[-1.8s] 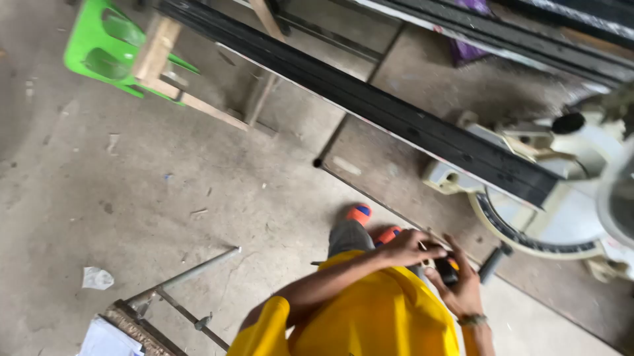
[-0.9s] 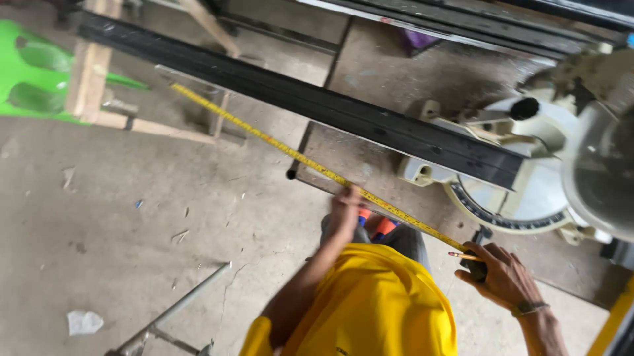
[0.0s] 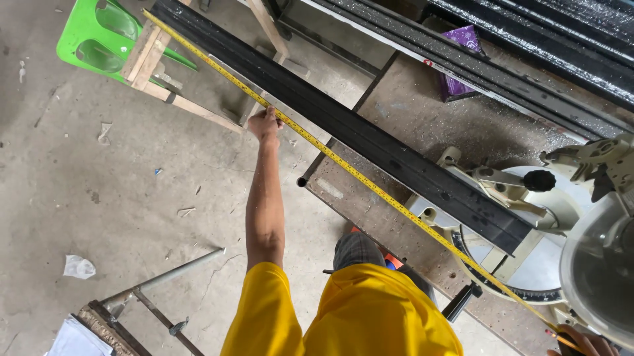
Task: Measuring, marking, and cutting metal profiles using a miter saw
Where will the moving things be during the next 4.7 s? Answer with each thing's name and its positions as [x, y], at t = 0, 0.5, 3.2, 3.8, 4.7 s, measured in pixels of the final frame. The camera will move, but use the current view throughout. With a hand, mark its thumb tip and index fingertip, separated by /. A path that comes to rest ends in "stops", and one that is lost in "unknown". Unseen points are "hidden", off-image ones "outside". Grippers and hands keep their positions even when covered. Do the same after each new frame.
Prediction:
tape measure: [569, 341] [572, 336] [547, 325] [436, 281] [428, 253]
yellow pencil: [563, 341] [564, 334] [525, 310] [429, 258] [456, 255]
black metal profile with white film: [337, 121] [337, 121] [337, 121] [337, 121] [306, 130]
left hand: [273, 105]/[278, 113] [274, 101]/[278, 108] [298, 142]/[301, 142] [348, 179]/[344, 167] [294, 152]/[339, 120]
right hand: [547, 348]/[560, 323] [549, 341]/[560, 313] [524, 325]/[527, 298] [421, 286]/[436, 269] [436, 255]/[453, 258]

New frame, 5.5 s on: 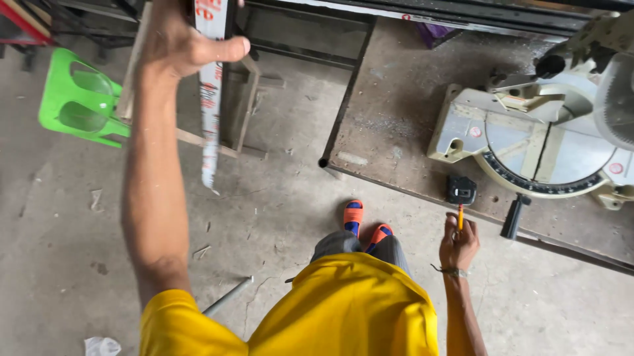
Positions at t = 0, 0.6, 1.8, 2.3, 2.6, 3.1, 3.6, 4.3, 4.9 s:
yellow pencil: [461, 218] [422, 263] outside outside outside outside outside outside outside
black metal profile with white film: [213, 59] [230, 63] outside outside outside outside outside outside outside
left hand: [244, 47]/[233, 15] [238, 93]/[240, 31] outside outside outside outside outside outside outside
right hand: [453, 218]/[450, 212] [416, 260]/[415, 256] outside outside outside outside outside outside outside

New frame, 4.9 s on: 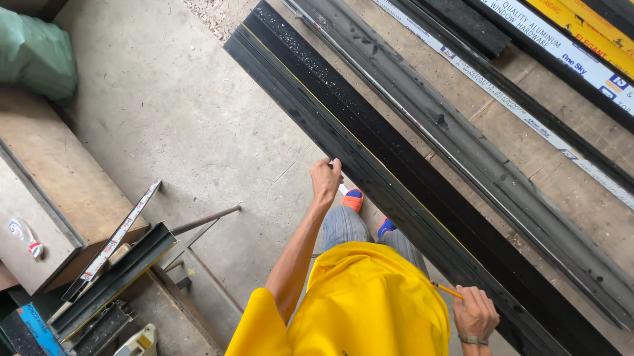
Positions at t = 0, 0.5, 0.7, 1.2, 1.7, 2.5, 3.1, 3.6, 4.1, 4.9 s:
yellow pencil: [448, 290] [450, 289] [448, 287] [452, 282] [453, 276] outside [631, 353] outside [577, 256] [471, 202]
black metal profile with yellow film: [386, 198] [385, 191] [387, 193] [393, 196] [398, 199] [438, 198] [428, 202] [433, 203] [411, 173] [374, 137]
left hand: [334, 162]/[341, 171] [342, 163]/[331, 159] [344, 155]/[349, 128] [379, 173]/[382, 154] [379, 201]/[411, 176] [404, 189]/[433, 157] [400, 188]/[428, 157] [409, 186]/[439, 159] [400, 189]/[429, 158] [403, 168]/[422, 160]
right hand: [453, 285]/[457, 291] [457, 283]/[459, 294] [458, 281]/[458, 296] [461, 277]/[463, 293] [466, 279]/[464, 284] [627, 354]/outside [609, 337]/[622, 340] [613, 336]/[632, 343] [535, 241]/[546, 239] [455, 204]/[472, 197]

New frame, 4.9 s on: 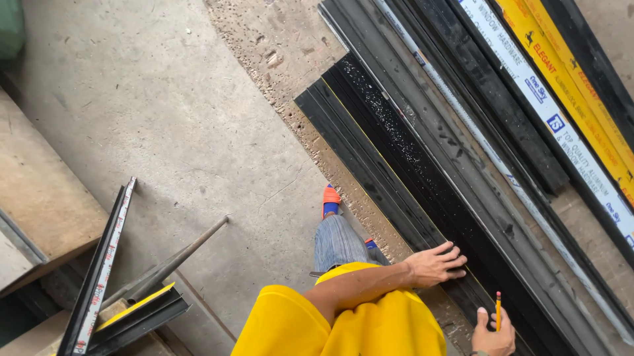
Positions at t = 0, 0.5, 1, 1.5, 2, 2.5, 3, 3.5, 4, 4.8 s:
yellow pencil: [498, 311] [516, 355] outside outside outside outside outside outside [525, 313] [507, 281]
black metal profile with yellow film: [411, 222] [387, 228] [407, 241] [428, 254] [427, 249] [426, 253] [410, 257] [411, 236] [409, 239] [417, 224]
left hand: [446, 276]/[466, 273] [423, 276]/[461, 267] [448, 290]/[467, 270] [444, 285]/[466, 269] [436, 279]/[458, 263] [435, 276]/[461, 265] [427, 276]/[464, 274] [442, 280]/[465, 277] [448, 281]/[460, 273] [456, 276]/[466, 271]
right hand: [483, 308]/[500, 307] outside outside outside outside outside outside unknown

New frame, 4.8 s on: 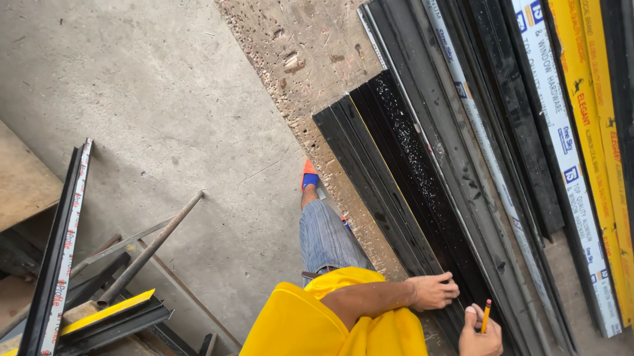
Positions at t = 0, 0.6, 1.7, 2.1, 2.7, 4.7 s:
yellow pencil: [485, 316] [484, 335] [497, 355] outside outside outside
black metal profile with white film: [436, 218] [436, 218] [451, 249] [444, 234] [436, 220] outside
left hand: [439, 304]/[448, 299] [429, 299]/[447, 297] [459, 284]/[438, 259] [469, 293]/[449, 273] [458, 275]/[448, 264] outside
right hand: [473, 307]/[475, 308] [479, 331]/[488, 330] [509, 350]/[510, 346] [518, 355]/[518, 352] outside outside

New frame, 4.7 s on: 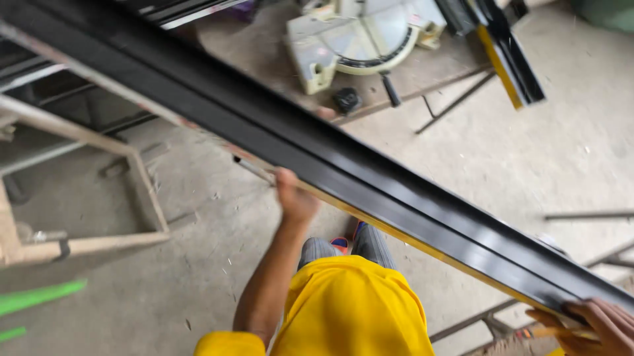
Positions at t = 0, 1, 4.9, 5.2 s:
yellow pencil: [545, 333] [334, 86] hidden outside
black metal profile with white film: [317, 163] [213, 106] [233, 78] [242, 76]
miter saw: [365, 40] [365, 40] [402, 0] outside
left hand: [281, 173]/[290, 150] [196, 122]/[197, 128] [316, 72]/[292, 50] [315, 69]/[294, 48]
right hand: [542, 333]/[562, 305] [341, 75]/[344, 77] outside outside

